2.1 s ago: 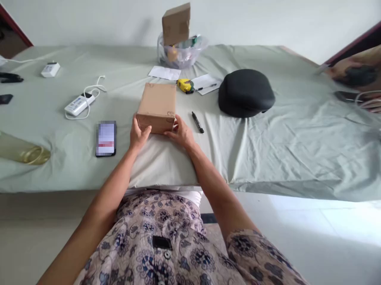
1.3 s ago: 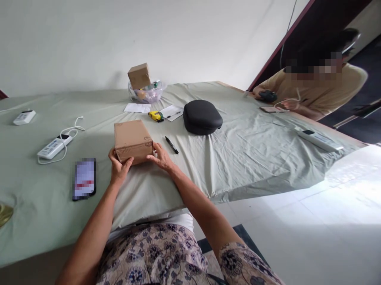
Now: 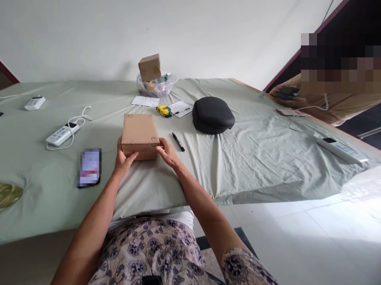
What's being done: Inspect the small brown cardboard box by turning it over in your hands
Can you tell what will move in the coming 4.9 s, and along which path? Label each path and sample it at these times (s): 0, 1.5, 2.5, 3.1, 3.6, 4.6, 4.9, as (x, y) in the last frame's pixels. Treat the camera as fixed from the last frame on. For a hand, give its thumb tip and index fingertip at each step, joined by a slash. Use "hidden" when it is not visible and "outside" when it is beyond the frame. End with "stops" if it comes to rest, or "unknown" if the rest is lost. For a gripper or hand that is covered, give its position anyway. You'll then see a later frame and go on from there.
small brown cardboard box with scribbled corners: (140, 135) (141, 138) (146, 146) (142, 137) (134, 136) (142, 137) (142, 136)
left hand: (139, 152)/(125, 136) (137, 152)/(128, 137) (126, 158)/(127, 142) (125, 150)/(125, 140) (128, 150)/(120, 138) (140, 153)/(124, 146) (141, 153)/(124, 140)
right hand: (154, 147)/(153, 143) (154, 154)/(157, 131) (178, 131)/(172, 139) (164, 139)/(169, 126) (151, 152)/(150, 135) (145, 154)/(152, 141) (144, 156)/(152, 141)

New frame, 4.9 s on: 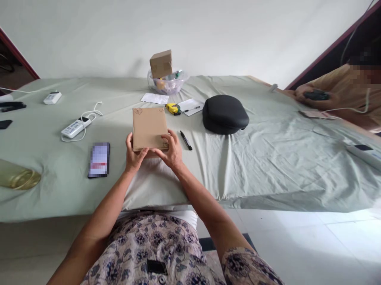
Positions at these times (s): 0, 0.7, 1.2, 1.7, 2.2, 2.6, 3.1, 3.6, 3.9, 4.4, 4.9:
small brown cardboard box with scribbled corners: (149, 131) (155, 137) (150, 144) (148, 138) (155, 138) (153, 137) (151, 133) (151, 132) (152, 130) (131, 127) (150, 127)
left hand: (148, 148)/(132, 134) (151, 153)/(148, 146) (126, 138)/(122, 131) (130, 140)/(124, 138) (148, 147)/(132, 142) (145, 144)/(130, 139) (141, 145)/(129, 136) (137, 152)/(133, 147) (137, 147)/(134, 145) (118, 141)/(111, 131) (150, 151)/(146, 145)
right hand: (151, 151)/(159, 137) (173, 139)/(174, 126) (172, 141)/(171, 126) (169, 140)/(173, 130) (153, 144)/(164, 132) (167, 138)/(173, 129) (173, 136)/(171, 133) (172, 146)/(169, 139) (169, 147)/(169, 142) (163, 143)/(165, 144) (151, 153)/(163, 131)

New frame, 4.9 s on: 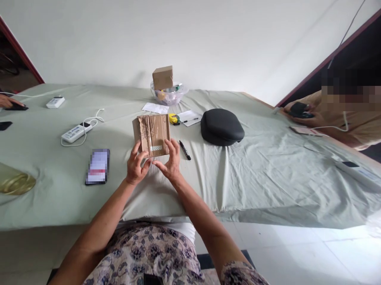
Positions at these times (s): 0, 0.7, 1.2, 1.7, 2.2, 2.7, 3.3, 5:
left hand: (150, 159)/(146, 153) (141, 154)/(134, 143) (140, 154)/(138, 141) (138, 153)/(143, 144) (139, 152)/(142, 148) (134, 150)/(136, 147) (156, 163)/(140, 145) (133, 150)/(135, 148)
right hand: (151, 161)/(164, 140) (156, 156)/(158, 145) (158, 155)/(175, 136) (172, 146)/(174, 142) (157, 155)/(165, 143) (163, 152)/(159, 150) (154, 158)/(148, 157) (158, 155)/(159, 142)

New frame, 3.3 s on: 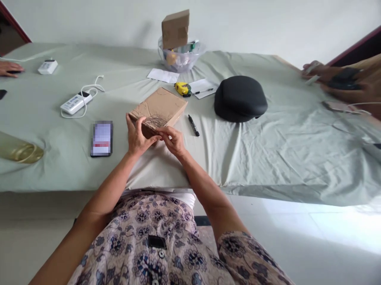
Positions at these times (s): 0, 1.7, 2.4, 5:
small brown cardboard box with scribbled corners: (159, 112) (152, 100) (158, 109) (161, 110)
left hand: (162, 138)/(144, 118) (137, 123)/(138, 122) (154, 125)/(145, 106) (147, 122)/(151, 109)
right hand: (160, 132)/(153, 132) (164, 128)/(165, 114) (173, 123)/(170, 114) unknown

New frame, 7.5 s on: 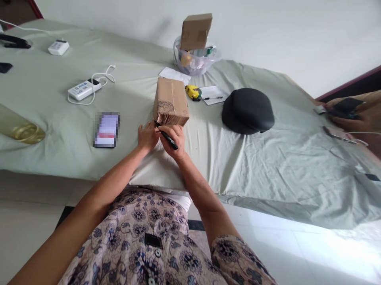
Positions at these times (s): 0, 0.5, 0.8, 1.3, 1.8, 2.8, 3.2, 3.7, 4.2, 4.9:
black marker pen: (166, 135) (203, 128) (202, 125) (202, 128) stops
smartphone with lit screen: (107, 130) (107, 130) (107, 130) (107, 130) (105, 130) (126, 128) (162, 141) (161, 141) (138, 137) (108, 127)
left hand: (157, 130)/(159, 123) (153, 135)/(154, 124) (144, 129)/(144, 111) (93, 130)/(86, 121) (106, 135)/(88, 127) (136, 145)/(112, 132) (171, 166)/(146, 139) (158, 166)/(145, 140) (149, 156)/(129, 137) (119, 139)/(98, 127)
right hand: (159, 132)/(157, 129) (192, 126)/(204, 120) (185, 129)/(194, 125) (189, 125)/(197, 122) (193, 122)/(199, 121) (173, 134)/(169, 128) (164, 164)/(156, 147) (153, 165)/(156, 149) (142, 171)/(135, 144) (193, 120)/(192, 117)

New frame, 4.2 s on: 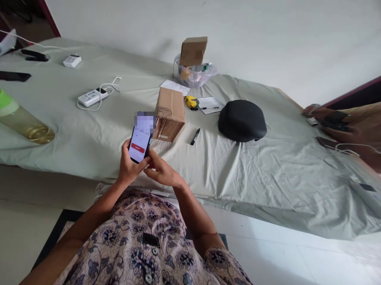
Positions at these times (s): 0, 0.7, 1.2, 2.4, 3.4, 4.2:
small brown cardboard box with scribbled corners: (170, 114) (170, 114) (172, 113) (177, 113) (179, 126) hidden
smartphone with lit screen: (141, 139) (113, 130) stops
left hand: (149, 157)/(132, 140) (122, 142)/(103, 131) (162, 137)/(153, 124) (165, 130)/(156, 126) (168, 145)/(163, 122) unknown
right hand: (142, 171)/(137, 146) (191, 127)/(191, 125) (174, 133)/(188, 117) (168, 142)/(177, 132) (187, 132)/(191, 126) (186, 129)/(190, 118)

